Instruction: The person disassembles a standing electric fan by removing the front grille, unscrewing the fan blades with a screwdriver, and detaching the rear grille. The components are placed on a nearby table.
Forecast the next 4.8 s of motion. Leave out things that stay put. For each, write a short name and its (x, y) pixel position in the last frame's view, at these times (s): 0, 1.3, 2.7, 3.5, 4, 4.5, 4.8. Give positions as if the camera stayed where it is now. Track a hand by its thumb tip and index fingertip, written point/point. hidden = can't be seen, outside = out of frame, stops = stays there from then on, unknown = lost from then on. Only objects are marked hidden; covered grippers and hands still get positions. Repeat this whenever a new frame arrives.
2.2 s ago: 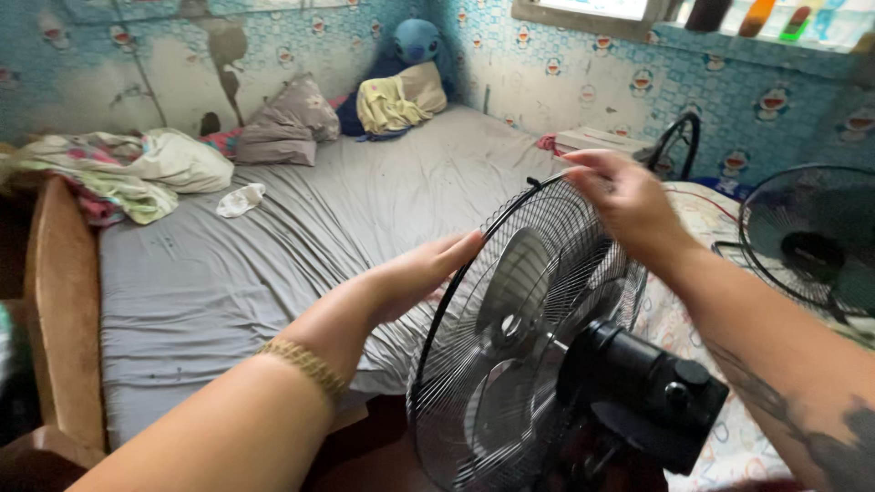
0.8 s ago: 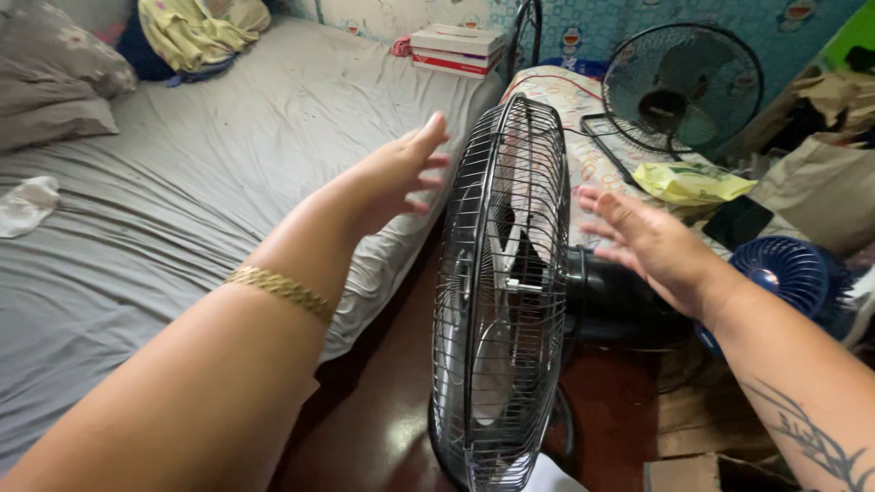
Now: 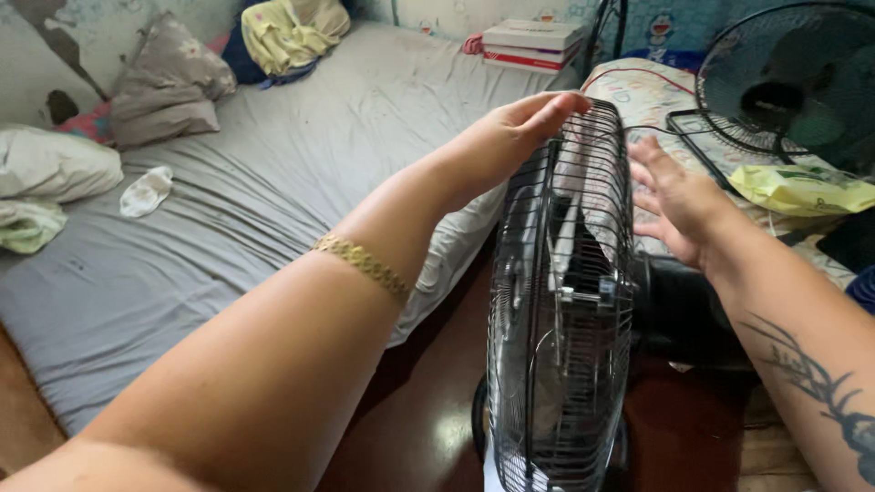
black standing electric fan: (595, 301) (476, 283) (524, 262) (515, 243) (505, 231) stops
round wire front fan grille: (517, 294) (420, 325) (449, 259) (447, 240) (441, 228) stops
left hand: (568, 101)/(591, 106) (389, 281)/(377, 171) (590, 25)/outside (503, 22)/(487, 24) (424, 322)/(416, 355) (438, 336)/(440, 367) (441, 338)/(440, 371)
right hand: (651, 138)/(630, 149) (573, 419)/(520, 310) (635, 325)/(649, 260) (501, 425)/(482, 420) (499, 420)/(495, 417) (514, 424)/(504, 423) (518, 422)/(503, 421)

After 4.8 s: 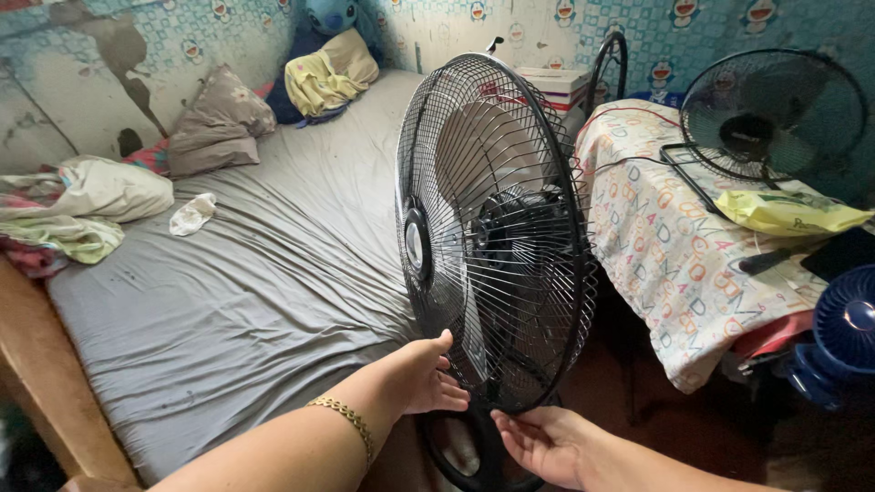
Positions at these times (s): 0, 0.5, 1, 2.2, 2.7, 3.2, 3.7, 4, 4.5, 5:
round wire front fan grille: (451, 239) (447, 239) (450, 237) (457, 232) (453, 232) (452, 231) (455, 230) (453, 233) (440, 242) (428, 243)
left hand: (448, 334)/(448, 369) (441, 335)/(426, 339) (440, 352)/(448, 391) (434, 359)/(459, 398) (435, 360)/(479, 387) (437, 359)/(473, 392) (438, 363)/(464, 393) (450, 374)/(486, 391) (440, 312)/(448, 353) (564, 320)/(454, 222)
right hand: (519, 415)/(505, 413) (522, 403)/(516, 406) (519, 418)/(510, 418) (512, 419)/(500, 425) (481, 423)/(490, 430) (476, 417)/(484, 421) (483, 413)/(493, 425) (485, 414)/(486, 426) (570, 295)/(564, 282) (549, 280)/(550, 276)

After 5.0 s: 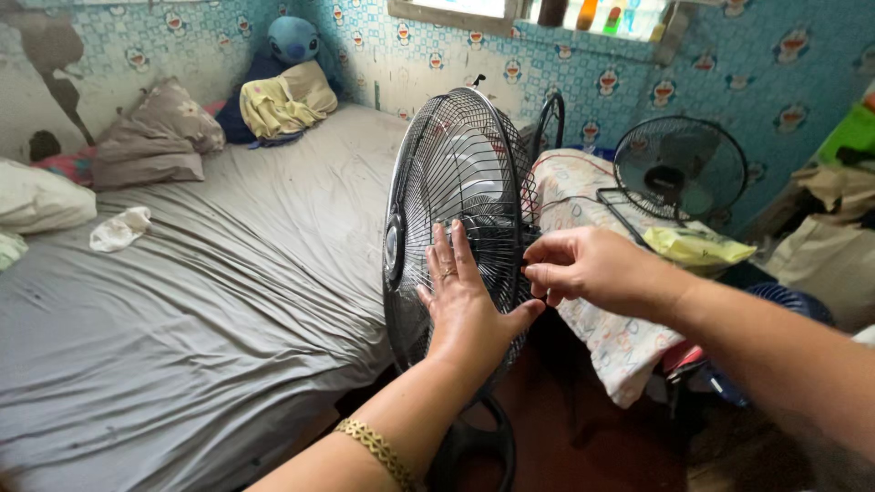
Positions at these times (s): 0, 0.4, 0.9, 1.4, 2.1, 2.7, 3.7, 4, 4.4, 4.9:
black standing electric fan: (485, 253) (486, 248) (480, 252) (480, 253) (476, 259) (464, 257) (473, 250) (485, 253) stops
round wire front fan grille: (424, 243) (423, 244) (420, 246) (425, 240) (415, 238) (406, 239) (413, 232) (427, 230) stops
left hand: (541, 310)/(448, 225) (534, 307)/(454, 226) (524, 303)/(450, 226) (514, 306)/(448, 214) (504, 284)/(443, 197) (500, 290)/(447, 191) (488, 284)/(440, 187) (488, 283)/(441, 189) (487, 279)/(440, 189) (488, 277)/(446, 185)
right hand: (531, 274)/(528, 273) (525, 257)/(530, 274) (527, 246)/(534, 252) (535, 255)/(536, 265) (467, 411)/(452, 417) (462, 400)/(456, 402) (455, 399)/(443, 400) (448, 408)/(437, 398) (453, 407)/(450, 391) (426, 385)/(440, 388)

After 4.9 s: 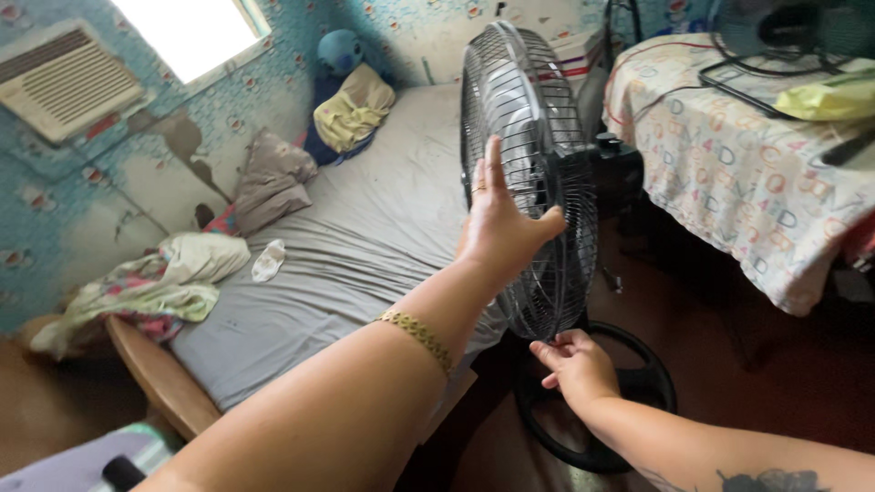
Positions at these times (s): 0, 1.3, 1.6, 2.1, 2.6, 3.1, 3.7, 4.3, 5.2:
black standing electric fan: (561, 191) (557, 195) (551, 202) (550, 202) (557, 197) (553, 201) (534, 209) (517, 217) (549, 194)
round wire front fan grille: (488, 184) (485, 195) (484, 202) (487, 201) (488, 201) (484, 198) (472, 210) (454, 222) (493, 216)
left hand: (558, 216)/(485, 135) (577, 225)/(492, 138) (573, 220)/(491, 147) (598, 244)/(489, 182) (589, 244)/(486, 177) (586, 245)/(489, 176) (564, 245)/(474, 189) (556, 253)/(466, 191) outside/(446, 39)
right hand: (533, 344)/(551, 344) (549, 347)/(564, 360) (550, 352)/(562, 377) (552, 356)/(560, 378) (555, 357)/(577, 379) (556, 364)/(571, 389) (576, 376)/(569, 388) (523, 144)/(532, 139) (524, 18)/(508, 32)

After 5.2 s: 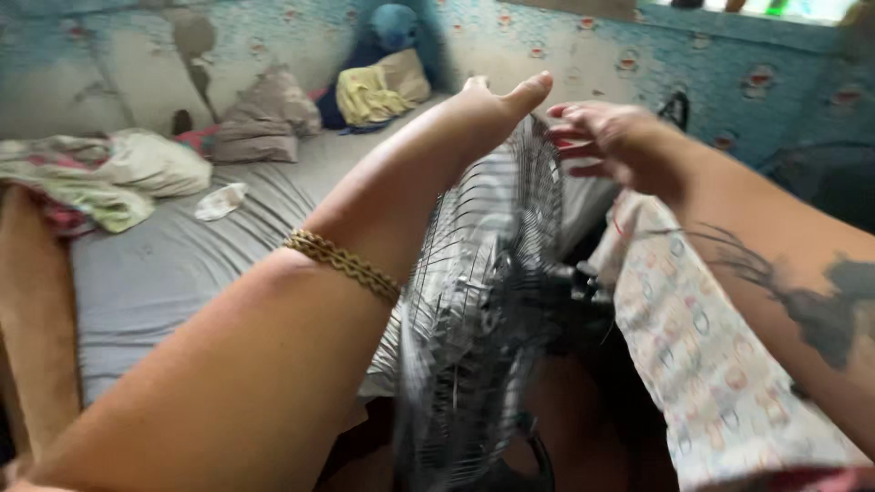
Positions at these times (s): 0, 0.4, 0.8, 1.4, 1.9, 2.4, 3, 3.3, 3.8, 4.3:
black standing electric fan: (513, 307) (513, 292) (527, 269) (565, 221) (560, 225) (573, 219) (629, 175) (589, 216) (616, 209) (636, 199)
round wire front fan grille: (444, 301) (416, 297) (400, 283) (387, 290) (405, 295) (413, 297) (441, 281) (411, 314) (434, 311) (439, 300)
left hand: (553, 75)/(483, 90) (530, 135)/(469, 125) (512, 127)/(473, 125) (527, 152)/(473, 158) (511, 185)/(450, 177) (500, 201)/(445, 192) (502, 195)/(449, 170) (500, 167)/(449, 179) (500, 149)/(459, 182) (503, 161)/(447, 158)
right hand: (575, 110)/(553, 112) (514, 127)/(498, 139) (508, 147)/(494, 150) (472, 180)/(455, 184) (460, 189)/(444, 199) (462, 193)/(453, 196) (472, 202)/(455, 208) (460, 189)/(447, 206) (462, 187)/(454, 202) (465, 189)/(461, 201)

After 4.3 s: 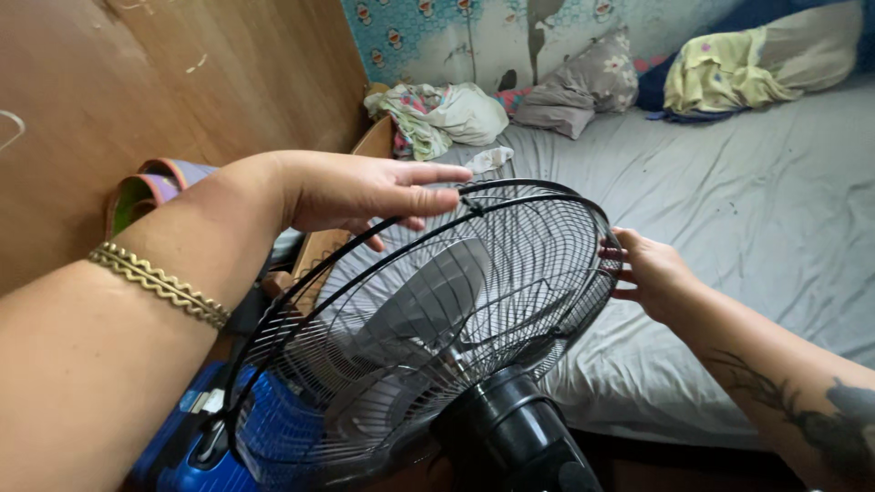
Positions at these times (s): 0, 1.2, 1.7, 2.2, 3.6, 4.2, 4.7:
black standing electric fan: (468, 376) (387, 395) stops
round wire front fan grille: (403, 321) (378, 303) (381, 301) (391, 301) (301, 284) (231, 170) (278, 198)
left hand: (458, 208)/(469, 178) (350, 200)/(368, 169) (390, 190)/(396, 172) (394, 189)/(408, 178) (231, 116)/(259, 89) (75, 93)/(70, 53) (189, 222)/(193, 225)
right hand: (613, 231)/(601, 243) (539, 344)/(542, 352) (540, 336)/(529, 339) (546, 341)/(536, 339) (608, 334)/(600, 327) outside (41, 236)/(134, 184)

